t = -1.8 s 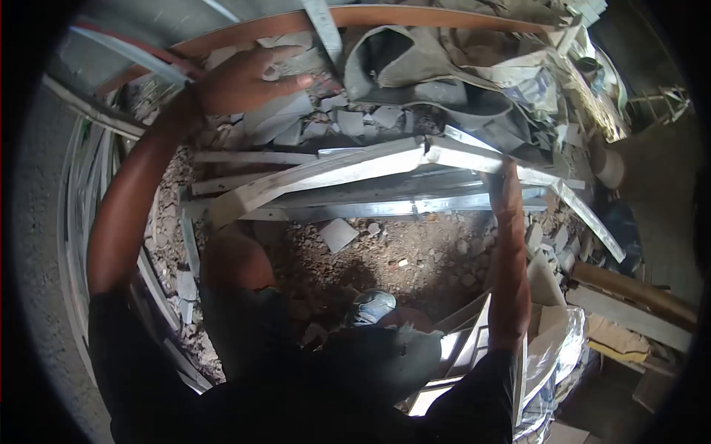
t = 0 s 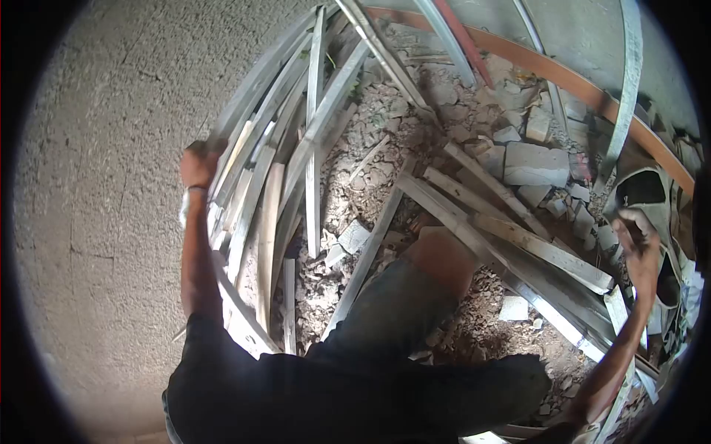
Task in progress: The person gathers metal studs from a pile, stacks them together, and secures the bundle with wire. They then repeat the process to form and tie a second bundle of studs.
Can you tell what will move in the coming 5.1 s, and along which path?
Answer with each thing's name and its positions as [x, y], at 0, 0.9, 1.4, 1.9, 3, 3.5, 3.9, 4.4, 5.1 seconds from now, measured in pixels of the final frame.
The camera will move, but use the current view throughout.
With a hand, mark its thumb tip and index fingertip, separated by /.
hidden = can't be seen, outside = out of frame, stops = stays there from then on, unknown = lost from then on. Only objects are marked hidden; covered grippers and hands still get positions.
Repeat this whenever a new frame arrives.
slim gray metal stud: [239, 111] [253, 113] [260, 122] [153, 112] [560, 296] [547, 280] stops
long galvanized metal stud: hidden hidden hidden hidden hidden hidden [271, 120] [269, 123] [95, 112]
left hand: [224, 141]/[209, 144] [238, 159]/[241, 149] [236, 182]/[236, 180] [171, 216]/[168, 217] [514, 259]/[526, 241] [237, 92]/[232, 90] [251, 165]/[245, 161] [247, 157]/[240, 166] [144, 132]/[152, 123]
right hand: [617, 222]/[620, 215] [557, 218]/[560, 209] [556, 224]/[560, 215] [572, 221]/[575, 214] [610, 346]/[625, 344] [630, 299]/[632, 296] [613, 260]/[616, 252] [614, 263]/[617, 260] [669, 286]/[673, 270]

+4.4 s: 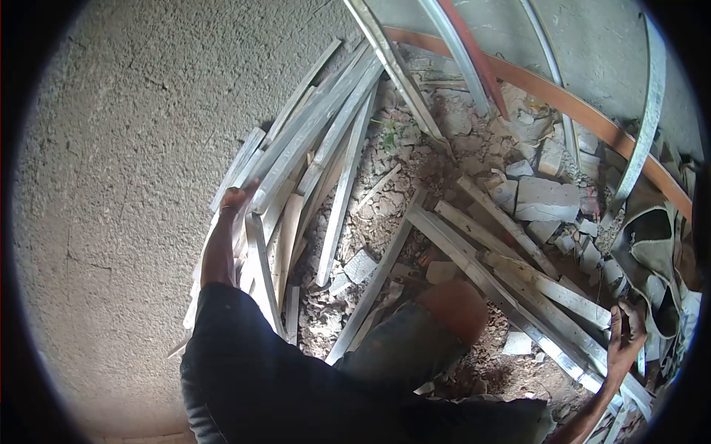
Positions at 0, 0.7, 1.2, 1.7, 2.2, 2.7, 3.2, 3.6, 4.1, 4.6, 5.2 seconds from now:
long galvanized metal stud: [278, 144] [92, 126] [606, 361] [560, 324] [538, 295] stops
bunch of galvanized metal studs: hidden hidden hidden hidden [230, 193] [230, 193] [235, 189] [238, 188] [124, 129] [651, 294] [672, 307]
thin tie wire: hidden hidden hidden hidden hidden hidden hidden hidden hidden [620, 350] [612, 318]
left hand: [254, 179]/[246, 186] [145, 153]/[155, 141] [547, 310]/[545, 280] [495, 284]/[515, 243] [218, 190]/[212, 181] [238, 225]/[220, 192] [243, 215]/[219, 199] [233, 218]/[210, 192] [146, 192]/[114, 187] [561, 252]/[651, 182] [605, 275]/[668, 223]
right hand: [620, 307]/[622, 303] [669, 332]/[674, 316] unknown

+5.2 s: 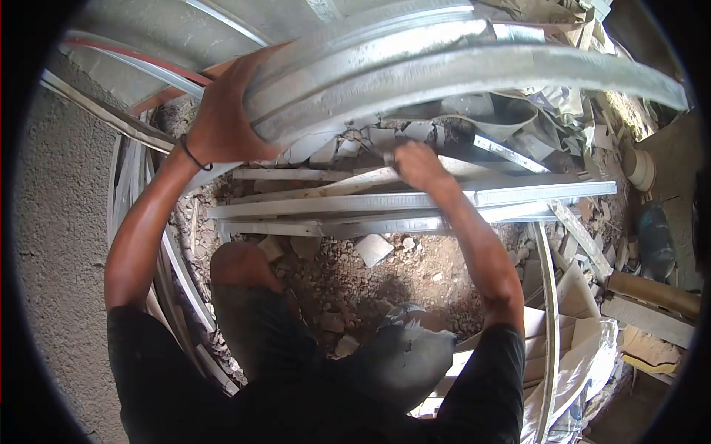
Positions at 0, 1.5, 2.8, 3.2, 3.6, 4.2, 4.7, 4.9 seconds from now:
bunch of galvanized metal studs: [389, 72] [418, 148] [454, 153] [327, 175] stops
thin tie wire: [378, 151] hidden [464, 103] [465, 135] [482, 143] [386, 128] hidden hidden
left hand: [276, 132]/[274, 46] [343, 164]/[361, 109] [433, 163]/[440, 123] [450, 159]/[457, 149] [448, 144]/[450, 143] [426, 145]/[425, 136] [96, 286]/[91, 284] [125, 335]/[110, 328]
right hand: [397, 158]/[398, 151] [675, 205]/[678, 199] [466, 102]/[467, 88] [459, 157]/[463, 153] [477, 245]/[485, 244] [427, 113]/[432, 115] [453, 117]/[454, 108] [450, 114]/[454, 98]

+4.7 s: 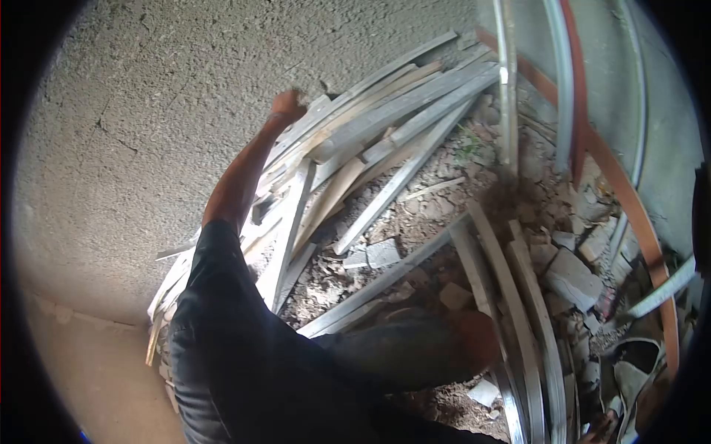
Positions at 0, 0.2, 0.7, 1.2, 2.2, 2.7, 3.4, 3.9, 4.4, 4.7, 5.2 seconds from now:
pair of long and short metal studs: [311, 117] [311, 117] [311, 117] [300, 118] [306, 116] [308, 113] [315, 108] [314, 111] [314, 114] [307, 103] [187, 40]
left hand: [305, 106]/[302, 96] [272, 152]/[268, 129] [283, 152]/[270, 128] [295, 144]/[274, 122] [296, 141]/[295, 121] [296, 140]/[307, 123] [321, 122]/[302, 101] [312, 122]/[300, 101] [315, 129]/[303, 111] [302, 120]/[288, 108] [201, 60]/[182, 45]
right hand: [601, 425]/[607, 420] [603, 422]/[615, 418] [610, 417]/[627, 412] [612, 422]/[627, 417] [604, 439]/[616, 437] unknown

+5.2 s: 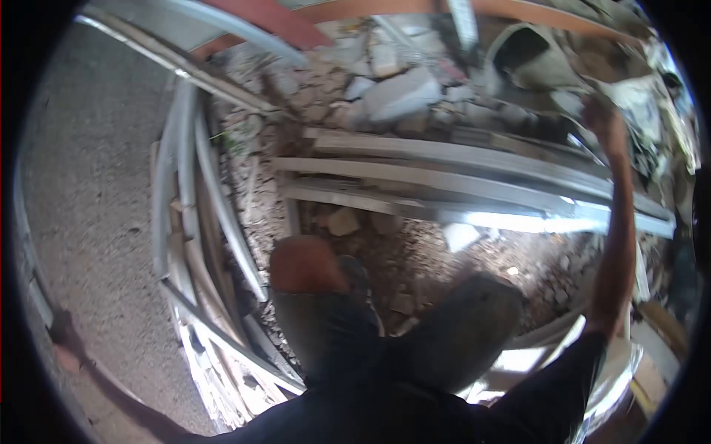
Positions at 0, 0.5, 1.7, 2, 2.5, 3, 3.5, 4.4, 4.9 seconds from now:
pair of long and short metal studs: [47, 311] hidden hidden [662, 165] [587, 165] [562, 190] [631, 189] [543, 151] [544, 145]
right hand: [594, 99]/[587, 102] [579, 90]/[581, 100] [585, 115]/[586, 110] [595, 230]/[605, 203] [637, 246]/[674, 237] [649, 246]/[664, 231] [674, 222]/[685, 194] [638, 154]/[633, 148] [618, 126]/[623, 135]

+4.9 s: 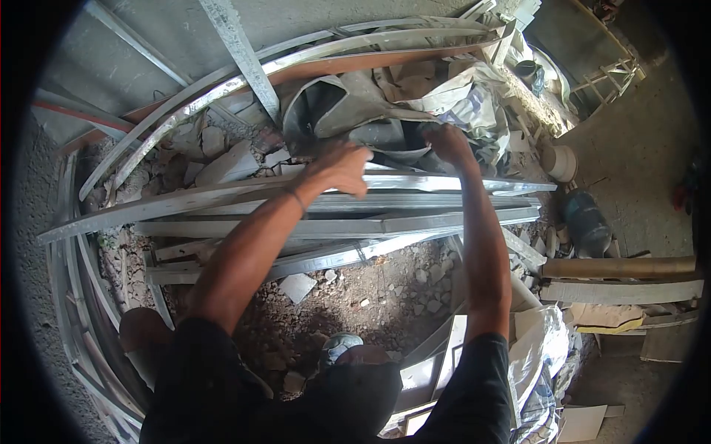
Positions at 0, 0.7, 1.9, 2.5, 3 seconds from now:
pair of long and short metal studs: [339, 181] [368, 176] [350, 186] stops
thin tie wire: hidden hidden [364, 152] [393, 165] [382, 156]
left hand: [353, 186]/[361, 158] [385, 181]/[388, 160] [243, 250]/[279, 218] [401, 175]/[405, 168] [364, 135]/[344, 135]
right hand: [422, 132]/[432, 138] [427, 141]/[429, 142] [373, 149]/[384, 156] [407, 156]/[405, 156] [420, 170]/[406, 158]

